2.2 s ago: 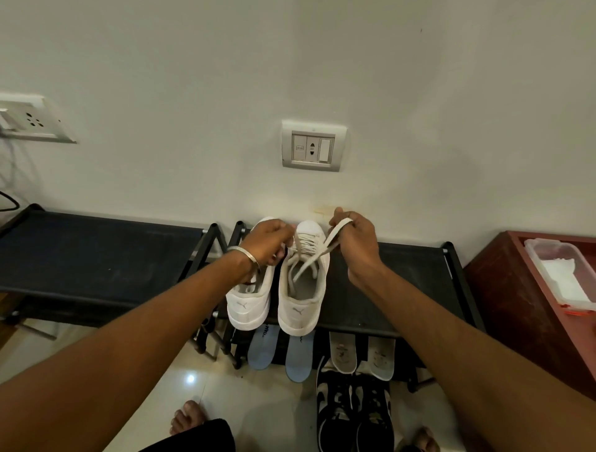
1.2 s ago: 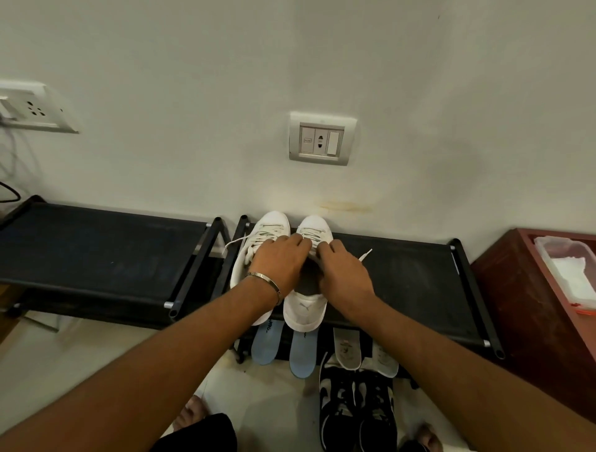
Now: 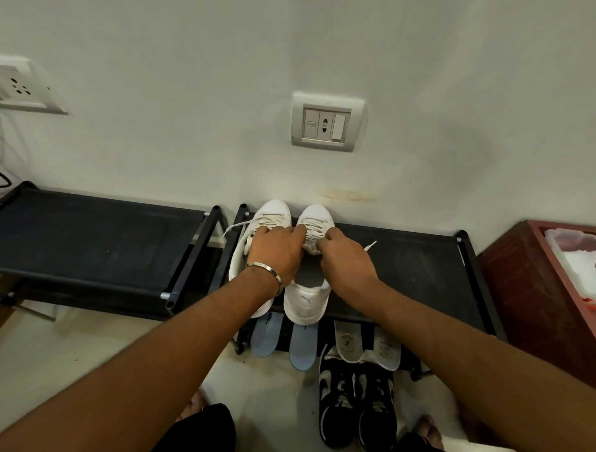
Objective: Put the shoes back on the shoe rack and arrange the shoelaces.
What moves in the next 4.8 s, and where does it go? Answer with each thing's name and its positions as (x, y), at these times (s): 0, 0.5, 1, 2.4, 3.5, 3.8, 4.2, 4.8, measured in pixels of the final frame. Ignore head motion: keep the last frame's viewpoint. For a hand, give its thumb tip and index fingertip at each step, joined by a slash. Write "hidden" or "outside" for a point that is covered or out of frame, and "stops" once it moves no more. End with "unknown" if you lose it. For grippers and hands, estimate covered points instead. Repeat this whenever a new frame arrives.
white shoelace: (313, 230) (313, 230) (312, 227) (315, 230) (322, 175) (321, 174) (313, 180) (313, 205)
left hand: (297, 240)/(300, 232) (297, 241)/(306, 227) (296, 232)/(297, 221) (286, 217)/(287, 218) (334, 113)/(334, 123) (335, 101)/(334, 119) (327, 97)/(329, 117) (285, 226)/(283, 232)
right hand: (326, 257)/(319, 244) (330, 255)/(319, 242) (324, 246)/(319, 237) (340, 222)/(335, 224) (333, 70)/(336, 76) (349, 131)/(333, 137) (311, 185)/(307, 199) (323, 184)/(324, 192)

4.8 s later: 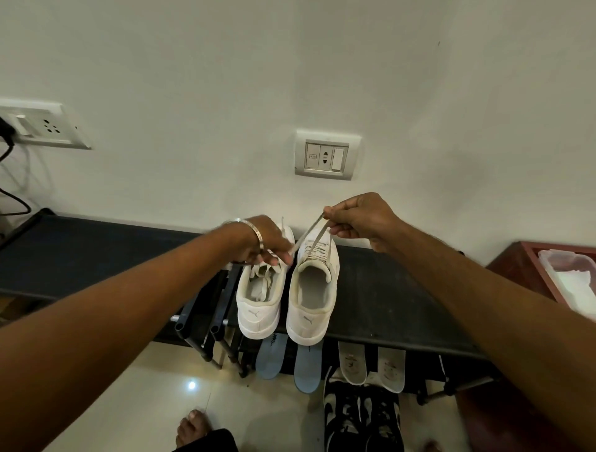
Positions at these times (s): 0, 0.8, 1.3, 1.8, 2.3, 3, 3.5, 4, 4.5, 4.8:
white shoelace: (316, 231) (316, 266) stops
left hand: (289, 251)/(287, 256) (306, 261)/(315, 260) (319, 259)/(322, 264) (316, 284)/(319, 276) (305, 284)/(309, 290) (294, 300)/(304, 296) (321, 292)/(311, 276) (322, 318)/(301, 272) (319, 311)/(308, 277) (344, 334)/(334, 309)
right hand: (324, 212)/(326, 218) (306, 258)/(300, 257) (305, 295)/(311, 295) (297, 294)/(306, 299) (311, 301)/(314, 310) (322, 313)/(309, 297) (328, 295)/(328, 276) (320, 297)/(330, 267) (337, 308)/(330, 296) (357, 340)/(362, 303)

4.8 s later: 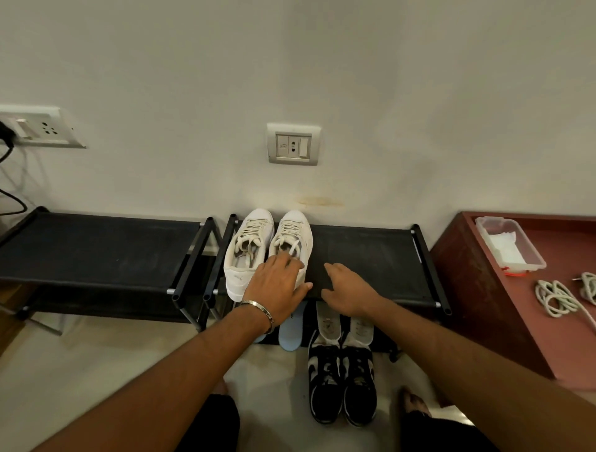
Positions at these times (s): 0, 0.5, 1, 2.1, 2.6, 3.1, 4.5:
black and white Nike sneaker: (325, 377) (325, 377) (326, 376) (322, 384) (320, 397) (320, 405) (339, 392)
black shoelace: hidden hidden hidden hidden (324, 370) (325, 380) (346, 359)
left hand: (311, 284)/(303, 268) (334, 350)/(328, 337) (329, 369)/(321, 357) (316, 382)/(313, 382) (309, 387)/(308, 388) (307, 399)/(306, 397) (326, 385)/(314, 370)
right hand: (323, 292)/(329, 265) (359, 353)/(360, 337) (355, 385)/(352, 376) (336, 377)/(336, 366) (328, 386)/(331, 387) (333, 398)/(338, 398) (354, 391)/(370, 391)

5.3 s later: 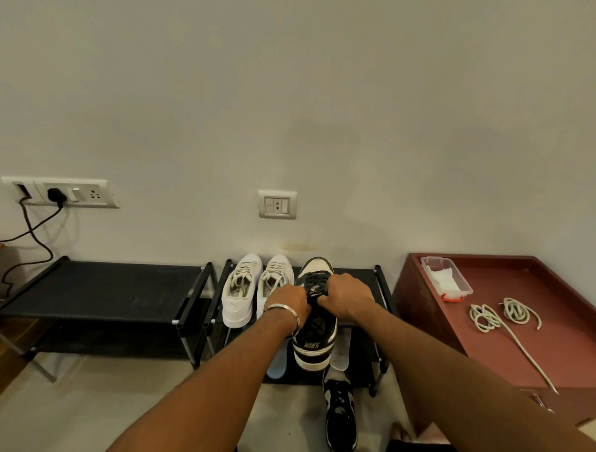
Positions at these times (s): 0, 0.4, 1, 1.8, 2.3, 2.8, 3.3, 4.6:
black and white Nike sneaker: (315, 314) (312, 294) stops
black shoelace: (316, 284) (313, 272) (312, 270) (313, 269) (306, 267) (316, 270) (338, 270) (313, 273)
left hand: (304, 303)/(296, 304) (302, 286)/(297, 286) (304, 280)/(300, 282) (296, 259)/(300, 258) (281, 239)/(276, 237) (309, 282)/(311, 272) (308, 284)/(310, 274) (304, 281)/(305, 274)
right hand: (320, 297)/(331, 299) (317, 283)/(326, 284) (318, 278)/(324, 282) (325, 269)/(324, 273) (325, 251)/(327, 250) (337, 269)/(330, 263) (387, 238)/(397, 233) (321, 293)/(319, 292)

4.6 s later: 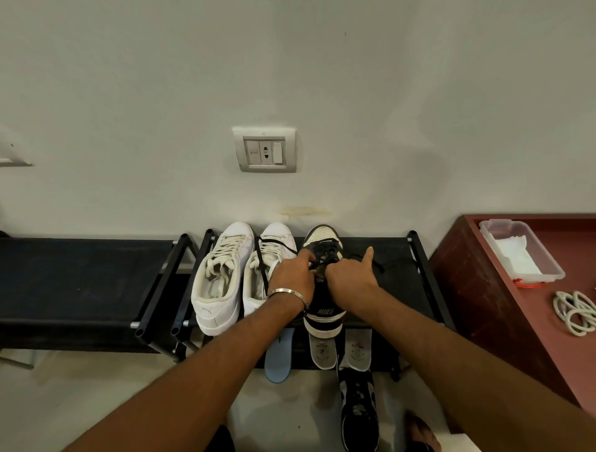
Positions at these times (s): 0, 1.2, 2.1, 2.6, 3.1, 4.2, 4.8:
black shoelace: (323, 253) (322, 251) (329, 255) (331, 253) (331, 255) (334, 253) (337, 203)
left hand: (311, 267)/(312, 256) (313, 270)/(311, 254) (321, 255)/(312, 253) (326, 256)/(309, 255) (320, 269)/(303, 267) (324, 250)/(326, 260) (327, 170)/(334, 179)
right hand: (336, 284)/(333, 282) (330, 263)/(331, 261) (342, 265)/(339, 271) (340, 269)/(344, 260) (355, 269)/(349, 266) (347, 254)/(345, 265) (344, 179)/(348, 193)

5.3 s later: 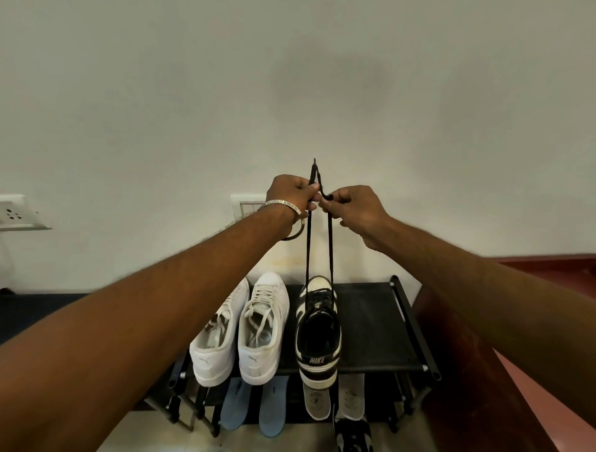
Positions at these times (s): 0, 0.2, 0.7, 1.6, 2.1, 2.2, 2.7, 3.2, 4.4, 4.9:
black shoelace: (319, 238) (322, 231) (323, 226) (318, 226) (309, 246) (306, 254) (304, 274) (309, 284) (319, 291) (318, 297)
left hand: (314, 184)/(317, 190) (316, 171)/(318, 176) (320, 161)/(318, 163) (323, 157)/(333, 161) (277, 193)/(287, 196) (270, 210)/(278, 212) (269, 243)/(275, 246) (283, 254)/(288, 256) (324, 262)/(335, 275) (309, 292)/(312, 283)
right hand: (319, 198)/(329, 209) (323, 177)/(326, 190) (327, 158)/(331, 162) (326, 228)/(306, 258) (330, 274)/(327, 278) (330, 277)/(329, 281) (337, 280)/(324, 276) (340, 272)/(324, 277) (317, 341)/(304, 348) (337, 309)/(320, 311)

